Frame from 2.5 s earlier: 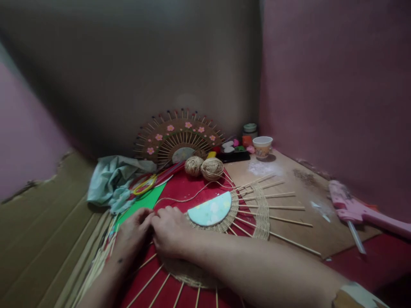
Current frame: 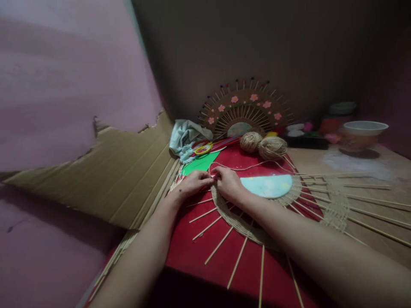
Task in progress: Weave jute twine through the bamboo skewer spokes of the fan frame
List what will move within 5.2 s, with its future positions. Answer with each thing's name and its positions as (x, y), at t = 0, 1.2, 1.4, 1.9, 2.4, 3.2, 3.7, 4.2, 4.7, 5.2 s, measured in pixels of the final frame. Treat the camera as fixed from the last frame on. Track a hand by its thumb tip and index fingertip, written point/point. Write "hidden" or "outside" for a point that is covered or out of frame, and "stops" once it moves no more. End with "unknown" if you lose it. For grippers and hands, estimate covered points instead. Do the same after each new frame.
jute twine strand: (228, 168) (219, 162) (231, 167) (232, 167) (233, 167) (233, 167) (236, 167) (236, 166) (253, 142) (266, 40)
right hand: (216, 179)/(210, 174) (221, 174)/(220, 167) (269, 173)/(273, 155) (289, 190)/(306, 172) (276, 209)/(291, 178) (227, 210)/(229, 182) (274, 160)/(275, 156) (277, 148)/(275, 146) (280, 70)/(279, 62) outside

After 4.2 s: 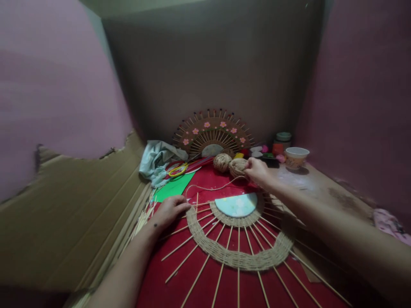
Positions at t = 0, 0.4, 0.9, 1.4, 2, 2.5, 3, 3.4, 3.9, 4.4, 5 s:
jute twine strand: (212, 189) (225, 168) (227, 97) (212, 141) (214, 188) (212, 188) (216, 187) (212, 192) stops
right hand: (245, 170)/(243, 168) (240, 113)/(239, 108) (248, 48)/(253, 38) (200, 108)/(198, 102) (230, 158)/(232, 156) (226, 156)/(228, 155) (249, 133)/(250, 131) (232, 198)/(229, 198) outside/(202, 246) outside/(218, 244) (260, 239)/(252, 194)

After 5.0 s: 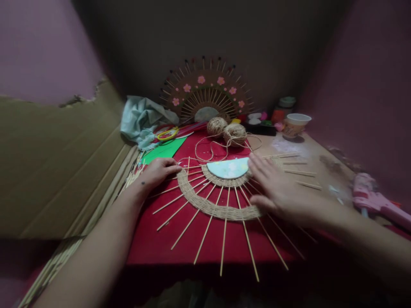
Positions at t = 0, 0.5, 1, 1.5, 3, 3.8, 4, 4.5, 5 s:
right hand: (246, 197)/(244, 158) (246, 184)/(251, 158) (214, 238)/(203, 188) (198, 237)/(186, 187) (185, 237)/(176, 190) (185, 240)/(176, 191) (186, 240)/(178, 191) (187, 239)/(178, 192) (187, 229)/(179, 192)

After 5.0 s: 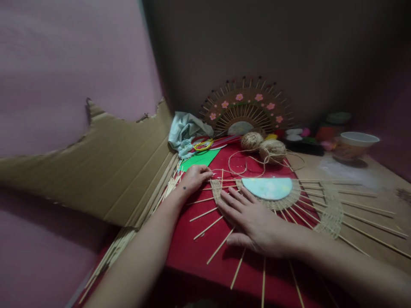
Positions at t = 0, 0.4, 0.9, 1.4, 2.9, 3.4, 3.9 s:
woven bamboo skewer fan frame: (268, 211) (269, 211) (271, 213) (271, 214) (277, 211) stops
jute twine strand: (238, 169) (234, 163) (234, 163) (224, 165) (211, 173) (210, 171) (208, 178)
left hand: (214, 174)/(213, 177) (213, 174)/(213, 177) (211, 178)/(209, 182) (203, 175)/(200, 176) (189, 167)/(189, 160) (189, 162)/(194, 158) (187, 171)/(187, 168)
right hand: (225, 243)/(216, 201) (218, 184)/(216, 184) (212, 184)/(211, 187) (212, 185)/(209, 188) (221, 175)/(217, 177) stops

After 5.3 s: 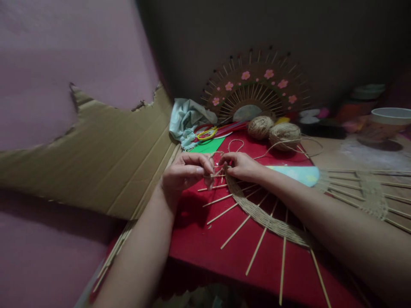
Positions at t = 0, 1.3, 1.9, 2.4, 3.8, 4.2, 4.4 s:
jute twine strand: (216, 167) (217, 181) (216, 181) (216, 179) (221, 157) (210, 164) (210, 163)
left hand: (206, 173)/(211, 173) (221, 163)/(215, 161) (187, 167)/(185, 165) (207, 162)/(204, 164) (212, 165)/(216, 141) (188, 161)/(191, 159) (188, 164)/(193, 159)

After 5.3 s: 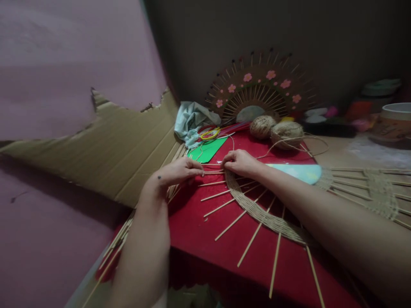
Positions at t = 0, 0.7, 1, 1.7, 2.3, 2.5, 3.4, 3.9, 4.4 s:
woven bamboo skewer fan frame: (290, 198) (292, 197) (295, 196) (292, 198) (292, 200) (294, 200) (295, 205) (298, 206) (301, 205)
jute twine strand: (213, 169) (207, 169) (212, 172) (229, 150) (227, 152) (229, 156) (237, 160) (239, 161) (242, 162)
left hand: (207, 173)/(202, 180) (198, 182)/(191, 187) (201, 192)/(200, 193) (231, 191)/(229, 196) (225, 164)/(226, 166) (224, 162)/(225, 164) (223, 183)/(221, 184) (211, 204)/(212, 205) (209, 208)/(211, 209)
right hand: (225, 166)/(221, 169) (221, 166)/(219, 164) (224, 163)/(222, 160) (222, 164)/(222, 167) (227, 150)/(221, 151) (230, 151)/(225, 151) (232, 186)/(229, 189) (233, 193)/(228, 199) (234, 201)/(234, 202)

